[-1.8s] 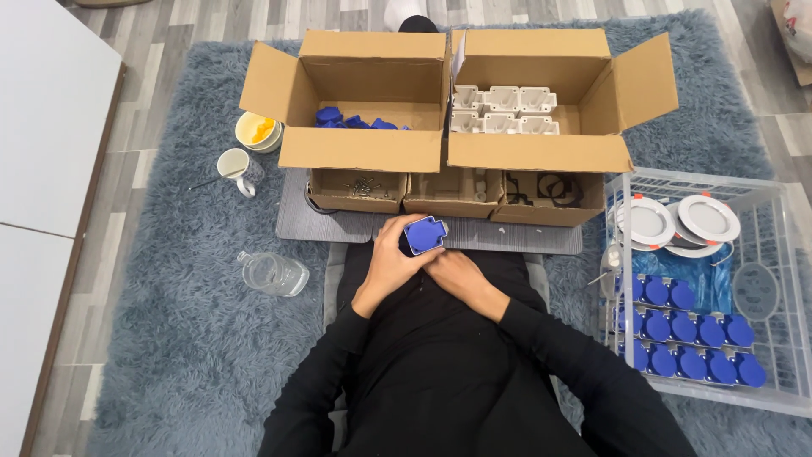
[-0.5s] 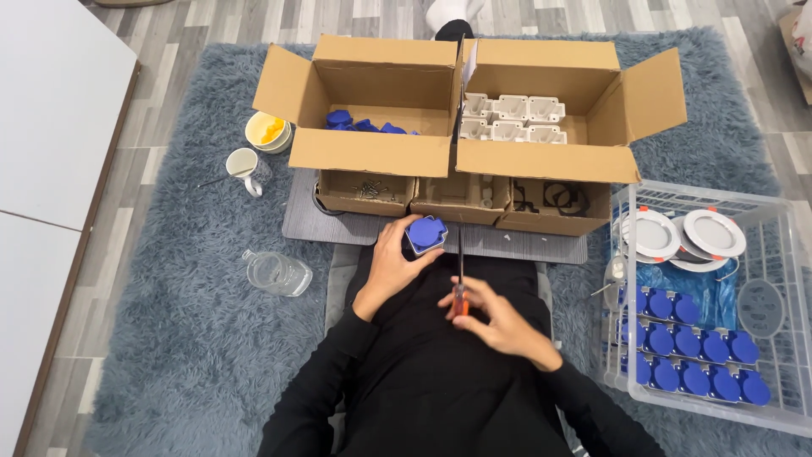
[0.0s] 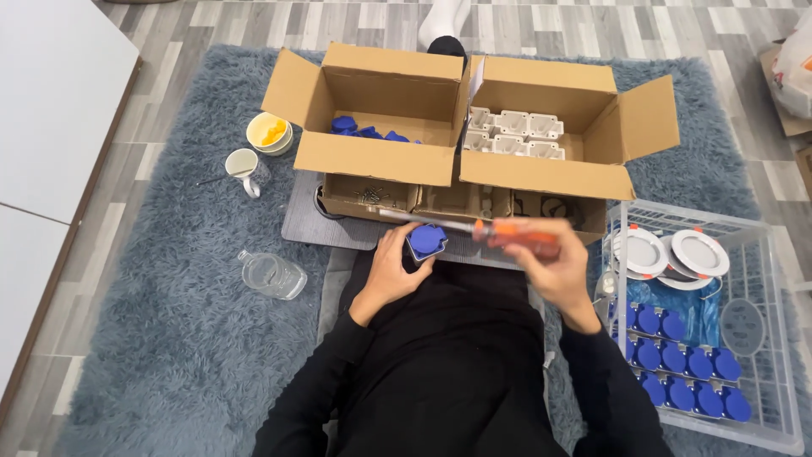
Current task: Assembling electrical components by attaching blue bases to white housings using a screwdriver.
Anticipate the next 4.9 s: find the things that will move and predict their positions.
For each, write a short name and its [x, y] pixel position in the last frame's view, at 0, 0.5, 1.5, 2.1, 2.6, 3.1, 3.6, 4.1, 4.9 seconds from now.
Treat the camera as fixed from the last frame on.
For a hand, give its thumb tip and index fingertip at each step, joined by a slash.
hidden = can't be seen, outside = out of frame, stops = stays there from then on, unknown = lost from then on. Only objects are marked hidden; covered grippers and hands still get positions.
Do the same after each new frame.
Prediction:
orange-handled screwdriver: [480, 230] [454, 193] [472, 180] [481, 178] [492, 181] [504, 190] [523, 181] [494, 184] [469, 195]
left hand: [436, 261]/[420, 224] [444, 265]/[421, 226] [387, 193]/[387, 183] [389, 192]/[387, 188] [394, 198]/[387, 191] [407, 219]/[397, 209] [438, 250]/[430, 226] [445, 272]/[435, 233] [446, 273]/[437, 241]
right hand: [501, 244]/[511, 225] [457, 196]/[468, 173] [502, 174]/[518, 153] [519, 167]/[535, 147] [538, 170]/[555, 149] [532, 188]/[564, 152] [545, 177]/[597, 120] [506, 183]/[527, 131] [441, 198]/[453, 138]

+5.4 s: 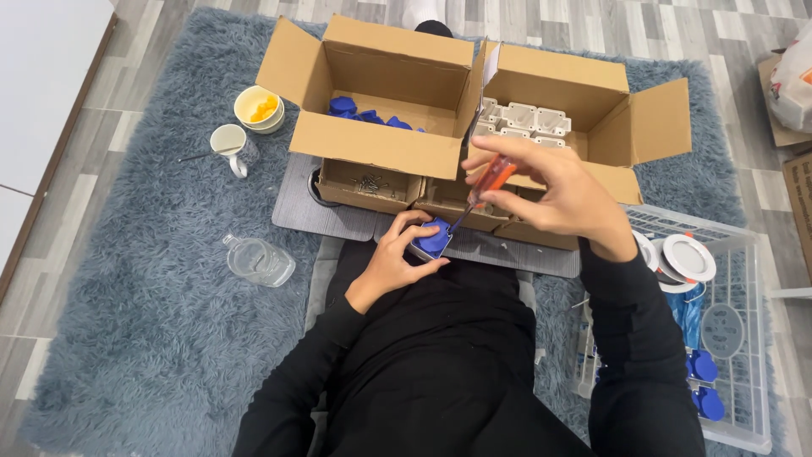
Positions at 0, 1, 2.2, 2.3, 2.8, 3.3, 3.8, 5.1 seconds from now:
orange-handled screwdriver: [483, 188] [482, 190] [479, 196] [479, 195] [477, 192] [478, 193] [477, 205] [479, 192]
right hand: [485, 195]/[471, 138] [461, 192]/[468, 139] [493, 199]/[462, 142] [479, 203]/[457, 149] [457, 193]/[455, 144] [460, 197]/[455, 152] [491, 210]/[456, 166] [467, 207]/[476, 151]

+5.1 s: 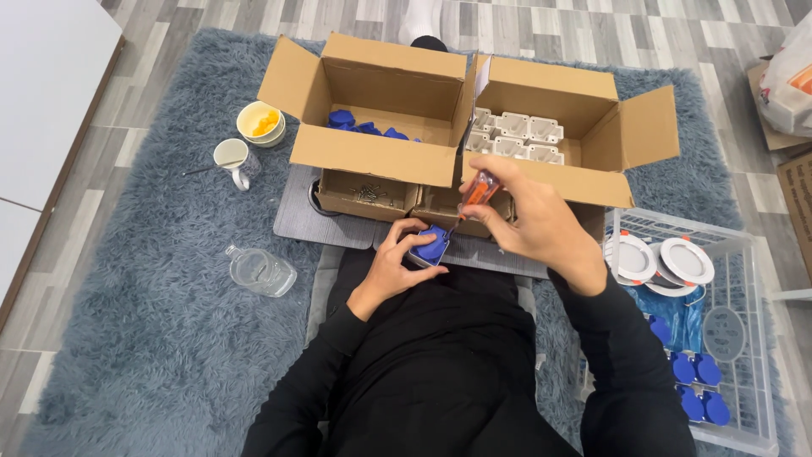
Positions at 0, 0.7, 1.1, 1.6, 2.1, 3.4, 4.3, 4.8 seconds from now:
orange-handled screwdriver: [473, 198] [478, 178] [430, 191] [467, 191] [522, 212] [521, 220] [540, 211] [518, 202]
left hand: [445, 269]/[436, 237] [447, 268]/[437, 234] [450, 266]/[439, 231] [450, 264]/[429, 232] [414, 215]/[406, 188] [407, 224]/[418, 220] [431, 255]/[437, 243] [444, 268]/[440, 231]
right hand: [462, 213]/[469, 158] [493, 178]/[528, 149] [427, 198]/[435, 182] [459, 197]/[463, 180] [563, 216]/[601, 202] [558, 224]/[595, 199] [552, 214]/[614, 162] [524, 206]/[557, 156]

